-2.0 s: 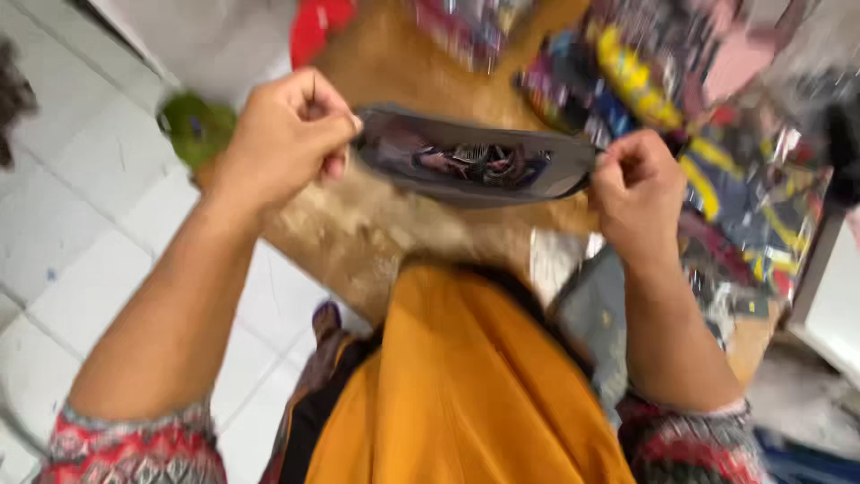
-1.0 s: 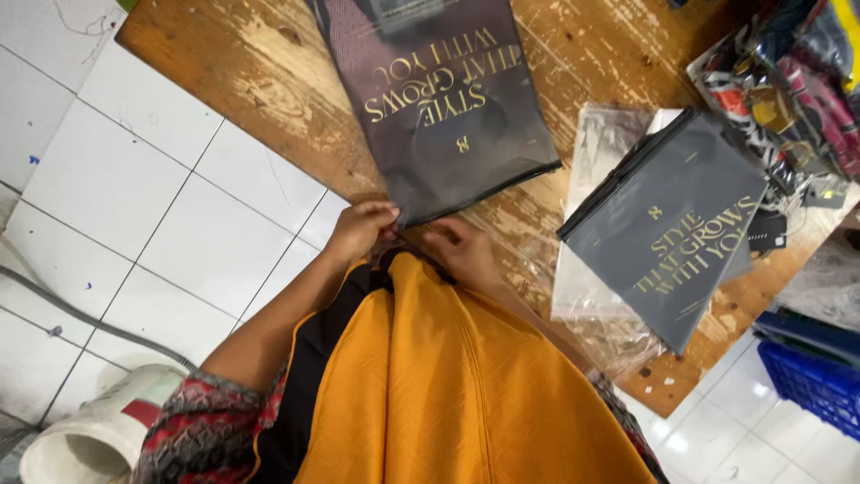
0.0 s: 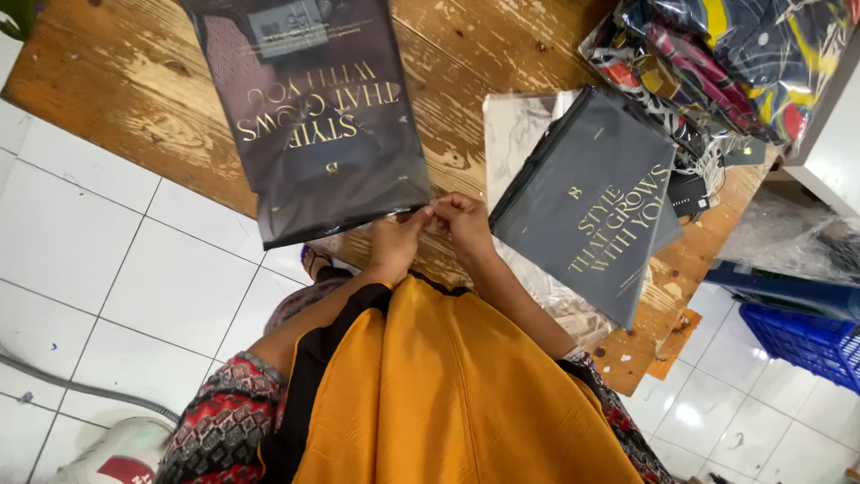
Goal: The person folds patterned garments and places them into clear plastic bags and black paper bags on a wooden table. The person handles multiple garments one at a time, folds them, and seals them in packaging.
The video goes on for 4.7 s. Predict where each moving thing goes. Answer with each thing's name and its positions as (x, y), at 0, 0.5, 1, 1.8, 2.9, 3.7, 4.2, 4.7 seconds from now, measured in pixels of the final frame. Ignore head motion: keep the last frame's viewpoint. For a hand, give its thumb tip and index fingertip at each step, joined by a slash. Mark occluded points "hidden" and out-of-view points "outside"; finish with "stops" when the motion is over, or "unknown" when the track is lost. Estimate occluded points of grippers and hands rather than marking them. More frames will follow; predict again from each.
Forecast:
dark printed zip bag with garment inside: (312, 108) (345, 114) (328, 136) (322, 129) (357, 126) (338, 157) (437, 63) outside
left hand: (427, 213)/(426, 224) (380, 221)/(383, 235) (324, 268)/(337, 281) (332, 248)/(292, 234) (327, 218)/(303, 169) (289, 155)/(306, 162) (362, 130)/(376, 79) (590, 130)/(587, 97)
right hand: (437, 207)/(437, 210) (465, 195)/(463, 201) (464, 193)/(465, 197) (402, 231)/(394, 220) (352, 194)/(338, 148) (414, 158)/(431, 133) (560, 203)/(557, 150) outside

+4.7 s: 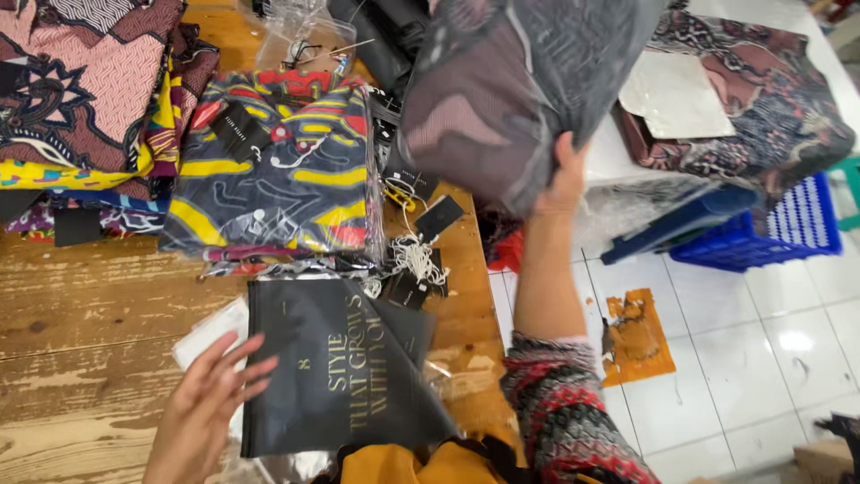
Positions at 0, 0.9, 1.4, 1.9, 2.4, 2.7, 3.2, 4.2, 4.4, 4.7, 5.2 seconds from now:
dark printed zip bag with garment inside: (517, 87) (533, 119) (559, 98) (599, 142) (188, 362) (149, 372) (33, 382) (516, 102) (511, 111) (512, 109) (533, 89)
left hand: (227, 375)/(232, 335) (248, 365)/(243, 343) (352, 366)/(380, 324) (305, 324)/(306, 315) (98, 391)/(157, 357) (51, 442)/(103, 415) (66, 425)/(28, 381) (200, 392)/(208, 363) (205, 384)/(219, 356) (218, 390)/(221, 364) (213, 398)/(217, 378)
right hand: (557, 144)/(575, 115) (589, 123)/(593, 83) (611, 137)/(621, 107) (609, 138)/(622, 107) (271, 332)/(271, 302) (249, 357)/(263, 334) (178, 351)/(153, 366) (472, 125)/(478, 122) (502, 148)/(522, 134) (518, 141)/(530, 145) (571, 113)/(571, 98)

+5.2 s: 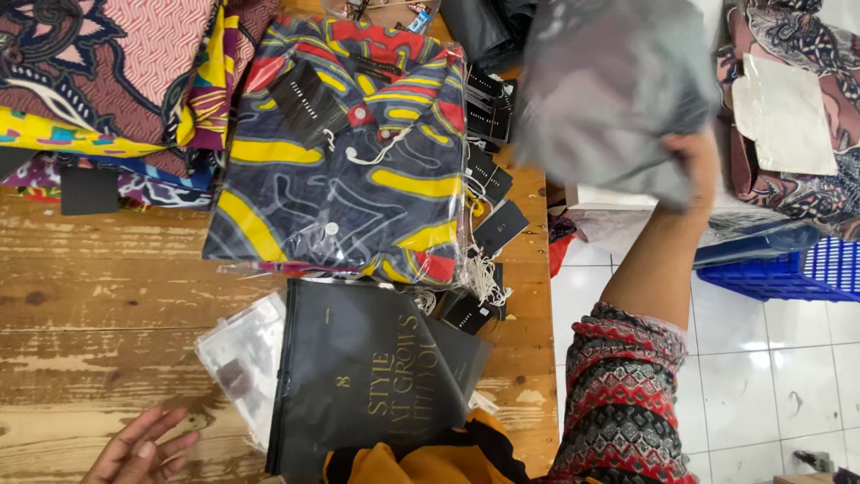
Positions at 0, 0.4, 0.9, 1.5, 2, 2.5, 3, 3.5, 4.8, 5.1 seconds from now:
dark printed zip bag with garment inside: (618, 94) (579, 126) (564, 127) (598, 139) (623, 127) (486, 157) (486, 157) (486, 157) hidden hidden
empty dark zip bag with gold lettering: (363, 376) (363, 376) (363, 376) (363, 376) (363, 376) (363, 376) (327, 308) (316, 348) (21, 390) outside
left hand: (147, 445)/(158, 412) (145, 450)/(153, 421) (147, 455)/(155, 421) (137, 459)/(146, 428) (137, 454)/(140, 427) (188, 394)/(188, 371) (261, 348)/(264, 327) (272, 324)/(274, 317) (3, 442)/(4, 448) (14, 471)/(16, 469)
right hand: (661, 137)/(667, 114) (666, 144)/(719, 132) (576, 184)/(575, 187) (620, 196)/(654, 198) (647, 184)/(654, 178) (389, 342)/(391, 330) (375, 316)/(383, 312) (279, 363)/(293, 343) outside/(38, 474) outside

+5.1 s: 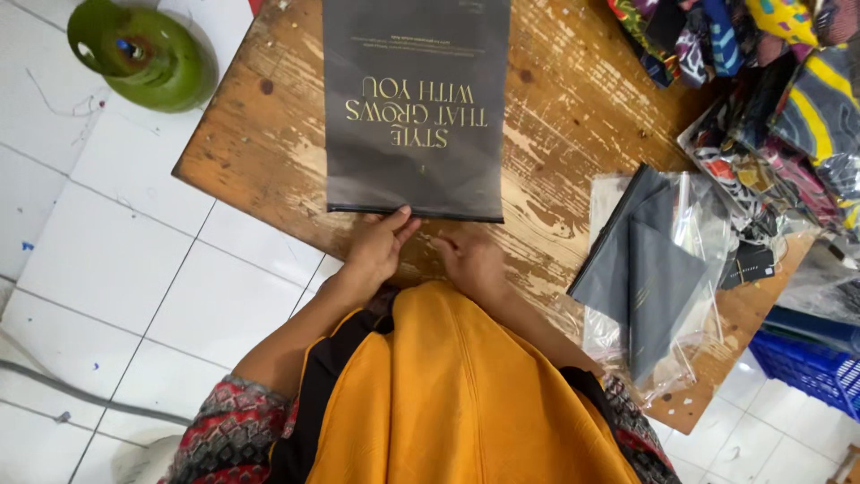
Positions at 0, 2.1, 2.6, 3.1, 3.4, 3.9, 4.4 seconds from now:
dark printed zip bag with garment inside: hidden (848, 131) (837, 132) outside outside (637, 210) (605, 195)
empty dark zip bag with gold lettering: (417, 101) hidden hidden hidden (411, 140) stops
right hand: (433, 237)/(440, 225) (850, 182)/(833, 180) (824, 183)/(834, 170) outside outside (686, 338)/(677, 320) (651, 324)/(643, 310)

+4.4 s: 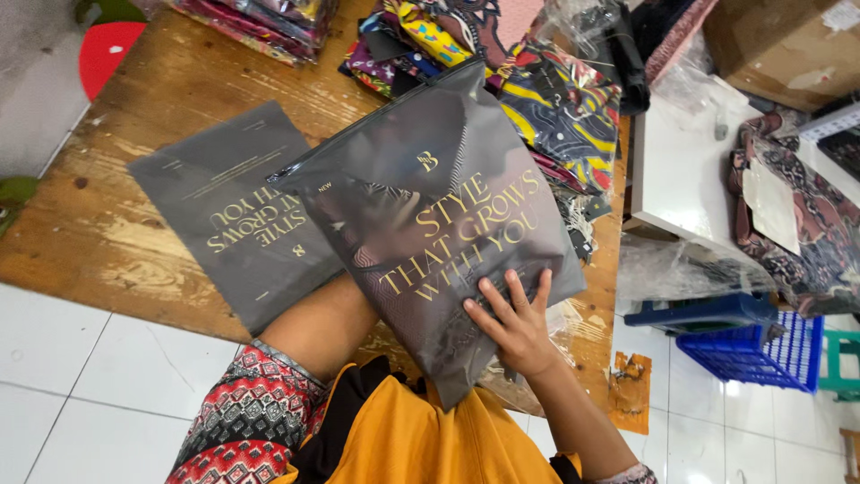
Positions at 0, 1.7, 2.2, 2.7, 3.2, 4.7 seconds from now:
dark printed zip bag with garment inside: (433, 229) hidden (689, 172) stops
empty dark zip bag with gold lettering: (242, 212) (238, 219) (190, 235) (195, 238) (163, 224) (125, 224)
left hand: (431, 244)/(442, 224) (285, 302)/(282, 294) (268, 336)/(275, 318) (282, 332)/(280, 317) (270, 290)/(266, 294) (256, 287)/(248, 267)
right hand: (490, 326)/(467, 310) (568, 224)/(559, 214) (308, 309)/(311, 317) (356, 247)/(357, 258) (278, 281)/(279, 289) (299, 259)/(292, 254)

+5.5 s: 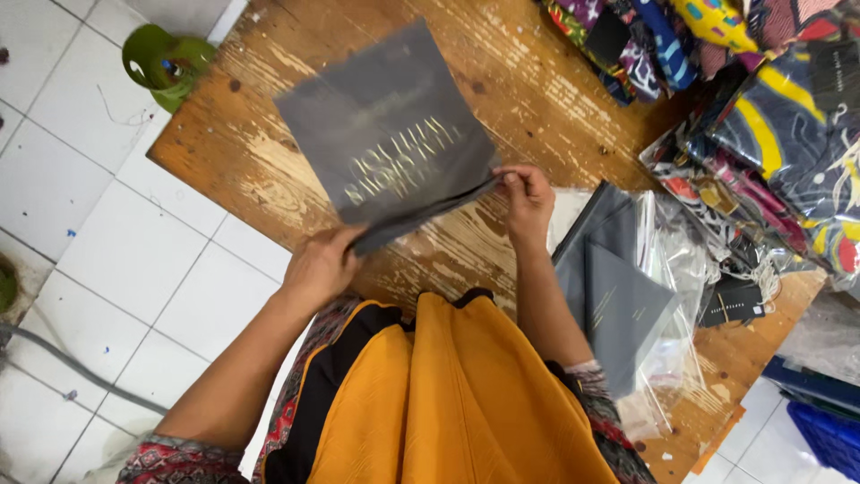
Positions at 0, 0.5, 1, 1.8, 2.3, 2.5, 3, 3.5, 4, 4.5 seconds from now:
empty dark zip bag with gold lettering: (387, 134) (360, 171) (264, 127) (363, 119) (358, 128) stops
folded pink and maroon patterned shirt: (800, 16) (800, 16) (800, 16) (800, 16) outside outside outside (521, 11) (456, 165) (462, 201)
left hand: (356, 245)/(364, 229) (253, 180)/(256, 170) (294, 207)/(292, 209) (363, 227)/(368, 213) outside outside outside (428, 38)/(474, 14) (406, 165)/(396, 135) (425, 190)/(401, 147)
right hand: (505, 165)/(499, 162) (464, 148)/(469, 129) (339, 126)/(344, 140) (537, 126)/(541, 124) (707, 14)/(714, 8) outside outside (627, 51)/outside (512, 181)/(523, 152) (491, 186)/(531, 158)

